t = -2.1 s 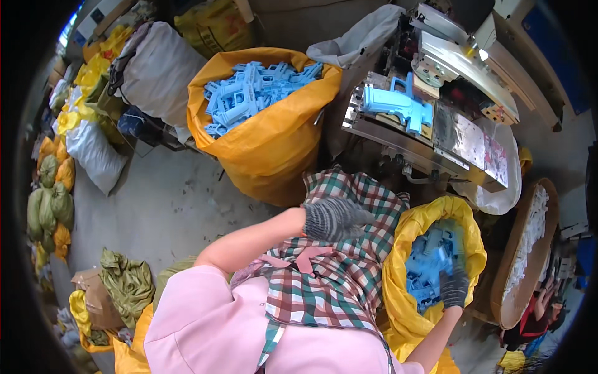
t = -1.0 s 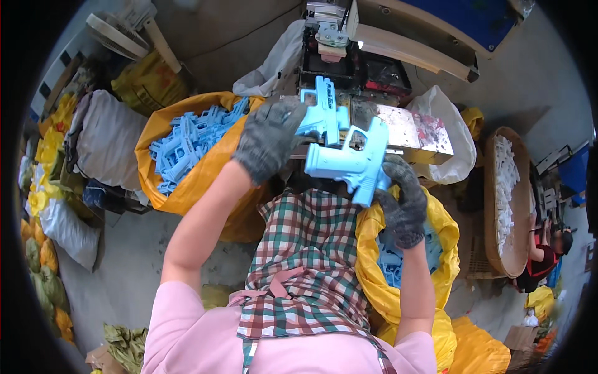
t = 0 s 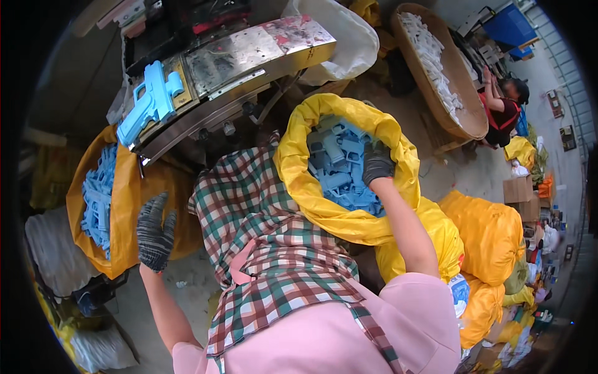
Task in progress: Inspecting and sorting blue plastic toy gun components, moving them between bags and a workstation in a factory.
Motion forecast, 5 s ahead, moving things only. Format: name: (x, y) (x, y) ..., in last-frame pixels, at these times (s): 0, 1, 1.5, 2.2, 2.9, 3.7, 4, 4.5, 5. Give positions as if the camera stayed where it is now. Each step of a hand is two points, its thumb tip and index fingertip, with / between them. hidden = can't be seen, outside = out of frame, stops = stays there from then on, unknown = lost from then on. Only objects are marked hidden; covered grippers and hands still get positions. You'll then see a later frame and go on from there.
blue toy gun shell: hidden (211, 190) (255, 156) (149, 104) (149, 104) (149, 104) (153, 110) hidden hidden
blue toy gun shell: hidden hidden hidden hidden (318, 157) (251, 169) (204, 131) (148, 105) (148, 105)
left hand: (168, 215)/(162, 196) (205, 204)/(186, 177) (155, 121)/(139, 87) (131, 219)/(115, 199) (218, 223)/(212, 196) (140, 133)/(115, 116) (153, 148)/(133, 121) (120, 219)/(95, 201) (188, 222)/(181, 201)
right hand: (367, 162)/(369, 139) (243, 207)/(238, 192) (291, 180)/(287, 145) (232, 131)/(222, 116) (328, 173)/(324, 153) (290, 190)/(288, 160) (248, 152)/(238, 112) (212, 98)/(200, 80) (344, 137)/(345, 124)

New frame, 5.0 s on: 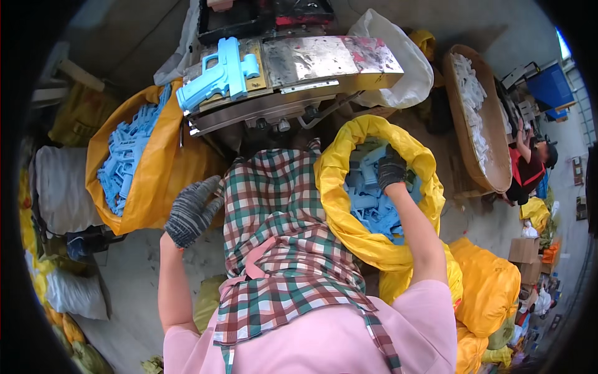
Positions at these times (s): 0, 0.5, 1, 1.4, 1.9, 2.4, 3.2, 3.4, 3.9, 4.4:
blue toy gun shell: (373, 164) (283, 185) (277, 208) (293, 176) (219, 76) (219, 76) (219, 76) (219, 76) (219, 76) (166, 117)
blue toy gun shell: hidden hidden hidden hidden hidden hidden (351, 208) (326, 198) (314, 182) (281, 138)
left hand: (219, 202)/(217, 180) (296, 214)/(281, 176) (237, 174)/(238, 161) (223, 89)/(209, 60) (122, 170)/(94, 154) (189, 190)/(185, 166) (304, 229)/(306, 188) (297, 216)/(298, 200) (206, 113)/(189, 92) (164, 149)/(142, 128)
right hand: (382, 162)/(386, 150) (294, 213)/(293, 191) (311, 225)/(307, 211) (321, 204)/(330, 169) (257, 81)/(245, 57) (366, 154)/(372, 142) (376, 212)/(376, 196) (348, 203)/(349, 174) (347, 200)/(350, 184) (322, 150)/(310, 121)

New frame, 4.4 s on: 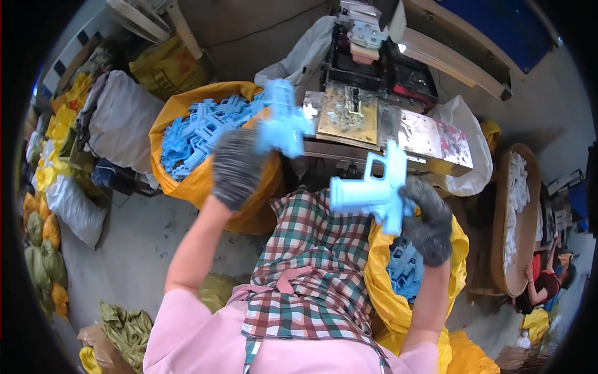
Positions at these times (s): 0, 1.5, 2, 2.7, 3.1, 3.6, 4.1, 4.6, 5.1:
blue toy gun shell: (376, 192) (342, 117) (342, 117) hidden hidden hidden hidden hidden hidden
blue toy gun shell: hidden (362, 239) (375, 216) (343, 117) (346, 117) (346, 117) (346, 117) (346, 117) (330, 130)
blue toy gun shell: hidden hidden hidden hidden hidden (401, 246) (332, 230) (390, 218) (378, 165)
left hand: (263, 148)/(255, 120) (342, 252)/(349, 230) (317, 157)/(315, 136) (211, 144)/(196, 113) (236, 172)/(242, 158) (290, 216)/(300, 205) (320, 225)/(323, 224) (319, 133)/(315, 99) (295, 153)/(297, 122)
right hand: (400, 214)/(402, 188) (377, 245)/(391, 210) (385, 248)/(396, 226) (368, 136)/(367, 112) (417, 234)/(418, 219) (404, 258)/(411, 234) (350, 256)/(357, 225) (397, 250)/(416, 225) (392, 199)/(405, 171)

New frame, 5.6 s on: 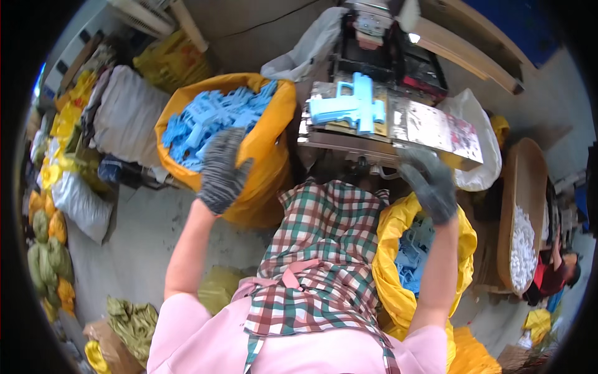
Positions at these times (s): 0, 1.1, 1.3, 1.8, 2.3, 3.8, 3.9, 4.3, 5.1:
blue toy gun shell: (350, 106) (350, 106) (350, 106) (364, 104) hidden hidden hidden hidden hidden
blue toy gun shell: hidden (339, 247) (350, 245) (395, 208) (356, 110) (352, 109) (352, 109) (352, 109) (299, 110)
blue toy gun shell: hidden hidden hidden hidden hidden (426, 237) (423, 237) (384, 235) (386, 145)
left hand: (250, 162)/(243, 131) (337, 252)/(348, 233) (336, 232)/(343, 222) (346, 115)/(349, 84) (224, 146)/(213, 112) (329, 242)/(340, 220) (351, 253)/(362, 222) (358, 227)/(369, 227) (279, 136)/(274, 102)
right hand: (404, 171)/(404, 155) (364, 265)/(361, 251) (367, 267)/(369, 254) (395, 241)/(419, 217) (382, 125)/(380, 102) (424, 250)/(427, 234) (424, 252)/(432, 226) (398, 261)/(403, 244) (407, 176)/(411, 151)

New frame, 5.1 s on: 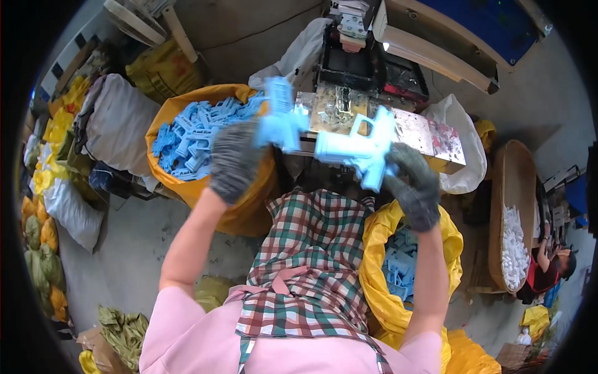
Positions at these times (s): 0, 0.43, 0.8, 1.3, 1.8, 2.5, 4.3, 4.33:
blue toy gun shell: (362, 150) (325, 116) (325, 116) (325, 116) (325, 116) (236, 115) hidden hidden
blue toy gun shell: hidden hidden hidden (334, 218) (354, 232) (337, 120) (331, 118) (331, 118)
left hand: (261, 145)/(257, 113) (241, 185)/(238, 159) (306, 238)/(308, 224) (342, 227)/(347, 213) (310, 182)/(311, 170) (227, 140)/(211, 115) (331, 214)/(345, 192) (329, 200)/(340, 177)
right hand: (386, 179)/(389, 154) (384, 180)/(384, 167) (399, 294)/(403, 284) (331, 272)/(328, 262) (367, 262)/(379, 241) (359, 143)/(358, 118) (367, 249)/(379, 228) (374, 244)/(388, 224)

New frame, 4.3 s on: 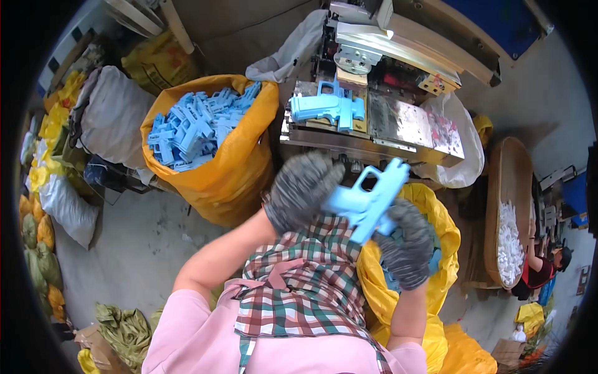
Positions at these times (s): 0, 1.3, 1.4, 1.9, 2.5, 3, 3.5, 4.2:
blue toy gun shell: (370, 202) (326, 102) stops
left hand: (328, 191)/(339, 167) (181, 149)/(163, 135) (168, 154)/(148, 147) (154, 160)/(165, 160) (148, 152)/(155, 153) (145, 136)/(145, 137) (138, 136)/(137, 132) (150, 185)/(148, 190)
right hand: (373, 236)/(388, 215) (290, 171)/(287, 165) (289, 143)/(286, 139) (281, 99)/(277, 107) (266, 97)/(272, 97) (253, 106)/(260, 101) (250, 100)/(265, 95) (259, 129)/(263, 127)

